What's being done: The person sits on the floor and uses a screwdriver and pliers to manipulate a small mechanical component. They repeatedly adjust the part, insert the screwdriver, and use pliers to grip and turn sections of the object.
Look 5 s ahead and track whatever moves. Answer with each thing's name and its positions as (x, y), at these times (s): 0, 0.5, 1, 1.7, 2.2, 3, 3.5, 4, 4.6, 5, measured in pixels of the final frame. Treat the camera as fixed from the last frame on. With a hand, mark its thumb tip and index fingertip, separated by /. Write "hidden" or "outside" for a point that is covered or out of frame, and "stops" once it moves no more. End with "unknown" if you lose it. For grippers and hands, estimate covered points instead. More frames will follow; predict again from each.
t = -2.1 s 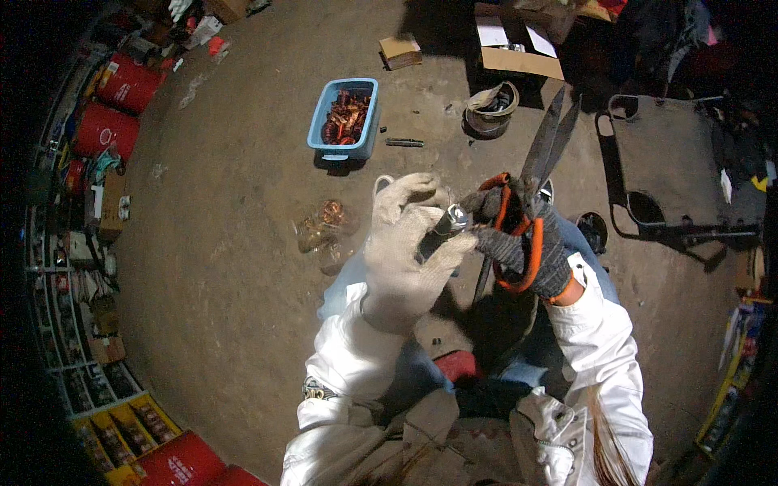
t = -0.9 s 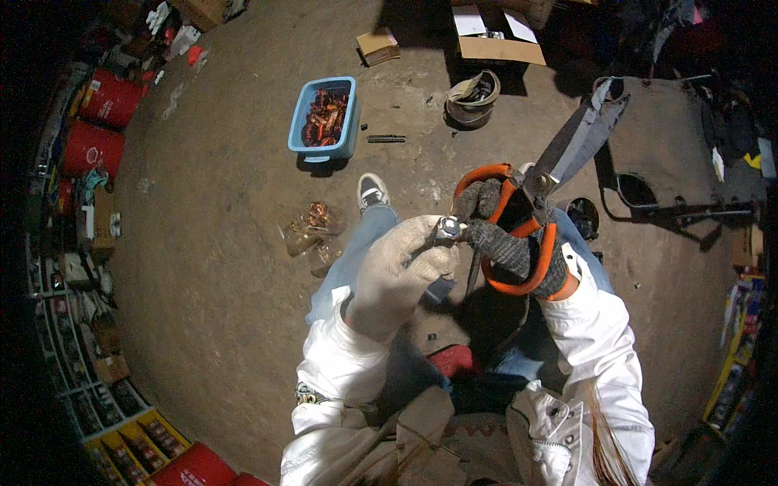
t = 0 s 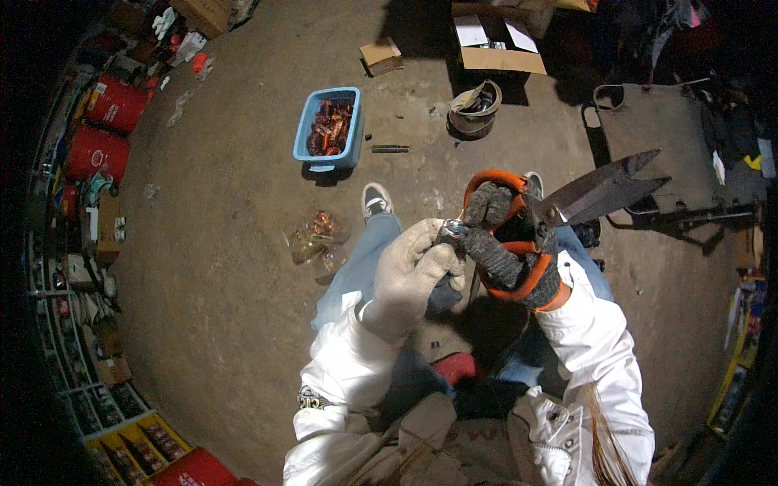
black cylindrical component with metal tip: (449, 237) (443, 235) (425, 225) (426, 236) (404, 242) (401, 219) (404, 218) (407, 225) (360, 203) (391, 220)
orange-handled scissors: (547, 215) (540, 221) (471, 220) (470, 214) (471, 218) (474, 213) (493, 194) (481, 192) (482, 198) (468, 213)
left hand: (447, 249)/(462, 235) (446, 248)/(454, 234) (429, 248)/(432, 251) (430, 254)/(429, 249) (419, 245)/(424, 240) (404, 232)/(418, 236) (413, 229)/(414, 230) (423, 231)/(412, 209) (369, 210)/(374, 193) (400, 230)/(398, 207)
right hand: (470, 262)/(462, 222) (470, 249)/(484, 199) (473, 244)/(484, 192) (471, 241)/(488, 189) (471, 245)/(478, 196) (479, 243)/(483, 189) (506, 213)/(521, 169) (487, 208)/(496, 165) (480, 229)/(486, 178) (477, 245)/(479, 192)

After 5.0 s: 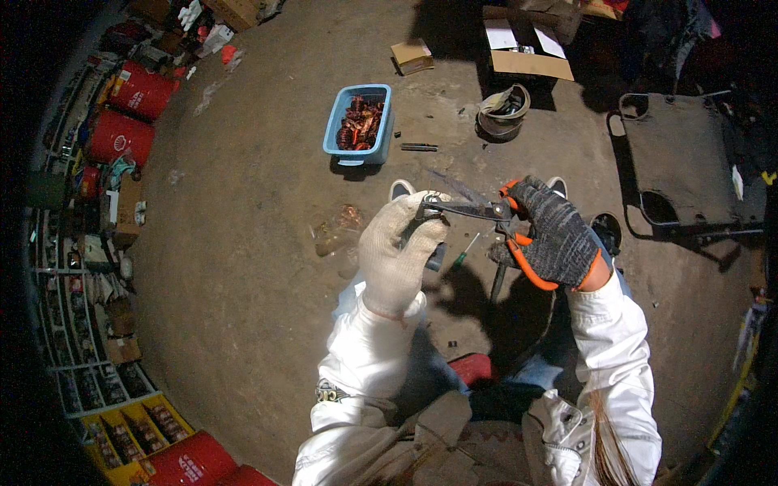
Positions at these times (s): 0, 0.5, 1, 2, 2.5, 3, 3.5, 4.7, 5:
black cylindrical component with metal tip: (424, 213) (460, 229) (476, 237) (440, 227) (423, 249) (415, 258) (420, 249) (464, 247) (476, 227)
orange-handled scissors: (497, 211) (565, 165) (546, 177) (490, 235) (474, 258) (457, 271) (464, 258) (492, 197) (524, 180)
left hand: (433, 223)/(431, 200) (455, 239)/(463, 210) (467, 245)/(477, 211) (458, 235)/(436, 207) (448, 240)/(434, 231) (434, 257)/(419, 229) (424, 256)/(440, 226) (409, 204)/(503, 220) (480, 252)/(486, 222)
right hand: (504, 244)/(509, 191) (539, 194)/(529, 188) (497, 231)/(489, 218) (496, 264)/(498, 204) (481, 289)/(475, 238) (462, 302)/(459, 266) (474, 288)/(460, 257) (476, 233)/(486, 194) (480, 229)/(498, 206)

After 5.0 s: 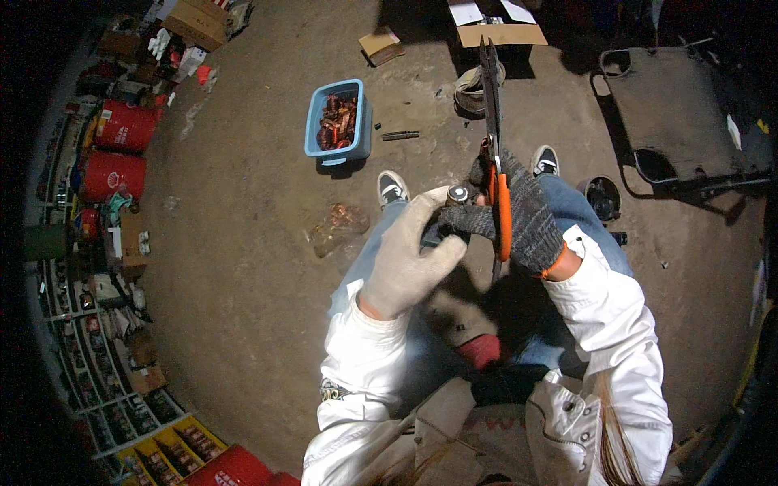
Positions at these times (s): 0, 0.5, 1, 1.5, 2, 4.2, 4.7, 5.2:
black cylindrical component with metal tip: (451, 213) (436, 233) (429, 248) (407, 254) (388, 227) (380, 210) stops
orange-handled scissors: (496, 156) (491, 154) (506, 164) (482, 191) (444, 235) (455, 209) (467, 206) (468, 216)
left hand: (456, 238)/(461, 205) (440, 236)/(454, 223) (430, 251)/(449, 229) (409, 261)/(433, 247) (410, 219)/(409, 211) (397, 211)/(383, 196) (390, 213)/(382, 192) (394, 225)/(389, 204)
right hand: (456, 214)/(474, 187) (449, 215)/(459, 190) (457, 233)/(451, 201) (468, 225)/(465, 171) (460, 265)/(454, 204) (465, 240)/(476, 186) (488, 230)/(488, 180) (484, 246)/(486, 200)

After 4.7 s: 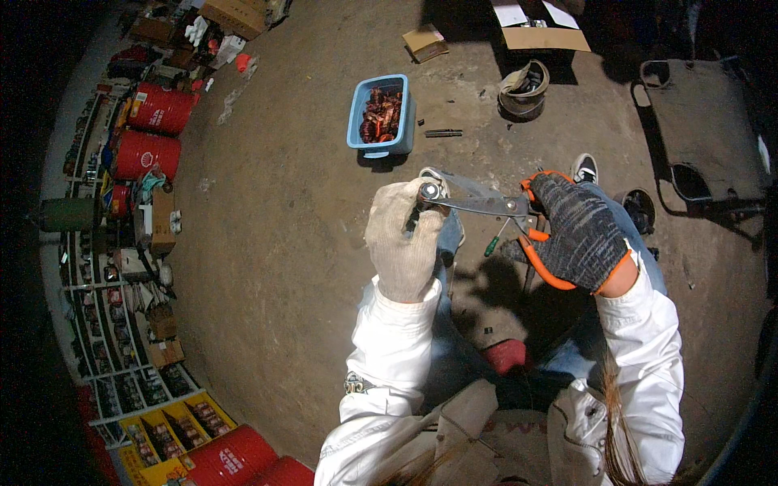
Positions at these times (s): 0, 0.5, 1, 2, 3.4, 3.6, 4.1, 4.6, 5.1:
black cylindrical component with metal tip: (425, 199) (429, 204) (430, 202) (449, 205) (432, 197) (415, 192) (445, 207) (471, 205) (491, 217)
orange-handled scissors: (513, 208) (512, 217) (510, 214) (505, 222) (527, 173) (513, 202) (507, 243) stops
left hand: (437, 208)/(431, 187) (440, 221)/(436, 200) (438, 216)/(432, 193) (459, 218)/(451, 197) (447, 200)/(440, 192) (414, 186)/(428, 179) (439, 194)/(458, 179) (475, 212)/(468, 187) (498, 229)/(500, 201)
right hand: (530, 233)/(533, 184) (525, 248)/(530, 204) (523, 241)/(526, 198) (498, 243)/(503, 224) (513, 204)/(520, 186) (505, 231)/(520, 216) (489, 222)/(489, 205) (488, 198)/(488, 197) (512, 232)/(497, 203)

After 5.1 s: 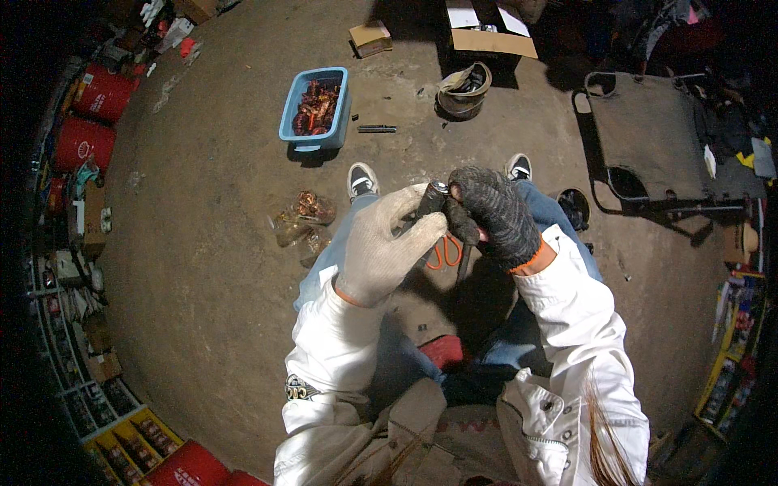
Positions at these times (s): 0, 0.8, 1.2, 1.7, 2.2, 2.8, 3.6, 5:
black cylindrical component with metal tip: (430, 209) (437, 211) (334, 194) (349, 192) (358, 197) (362, 190) (356, 191) (339, 186)
green-handled screwdriver: (427, 238) (427, 238) (427, 238) (419, 192) (411, 149) (441, 190) (432, 196) (400, 200)
left hand: (439, 221)/(441, 193) (438, 228)/(443, 195) (314, 175)/(335, 157) (338, 201)/(348, 176) (360, 189)/(365, 175) (381, 194)/(367, 179) (375, 196)/(358, 173) (346, 185)/(343, 177)
right hand: (451, 225)/(437, 195) (473, 213)/(464, 210) (477, 183)/(479, 183) (410, 237)/(422, 228) (425, 167)/(421, 154) (473, 211)/(456, 180) (460, 210)/(443, 187) (423, 216)/(411, 197)

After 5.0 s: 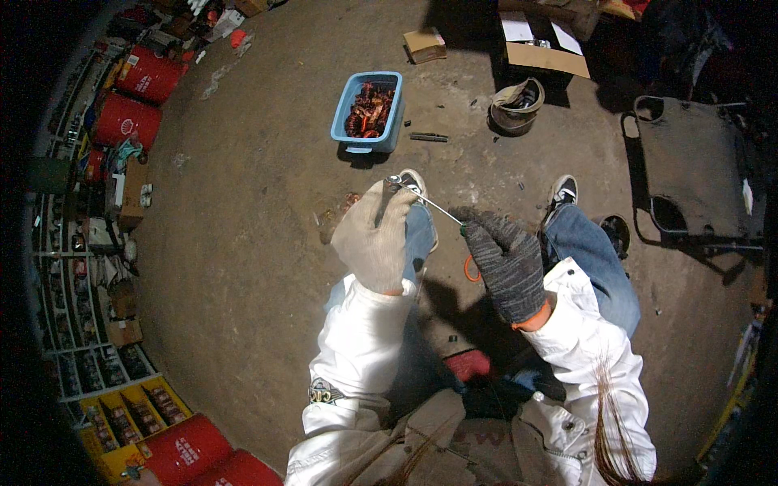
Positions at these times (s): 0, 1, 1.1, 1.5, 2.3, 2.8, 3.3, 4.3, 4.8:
black cylindrical component with metal tip: (390, 196) (411, 199) (409, 199) (458, 225) (478, 241) (469, 226) (461, 221) (463, 256) (469, 241)
green-handled screwdriver: (450, 216) (469, 207) (466, 211) (501, 198) (510, 189) (529, 174) (510, 198) (531, 182) (511, 217)
left hand: (397, 195)/(395, 187) (428, 207)/(425, 177) (427, 207)/(424, 180) (472, 241)/(467, 215) (494, 251)/(485, 229) (485, 242)/(484, 224) (475, 232)/(472, 208) (470, 238)/(485, 237) (477, 254)/(483, 241)
right hand: (471, 235)/(461, 214) (495, 221)/(481, 216) (490, 226)/(481, 218) (484, 228)/(482, 208) (497, 259)/(479, 221) (507, 242)/(490, 207) (494, 246)/(477, 215) (496, 218)/(492, 190) (483, 245)/(489, 218)

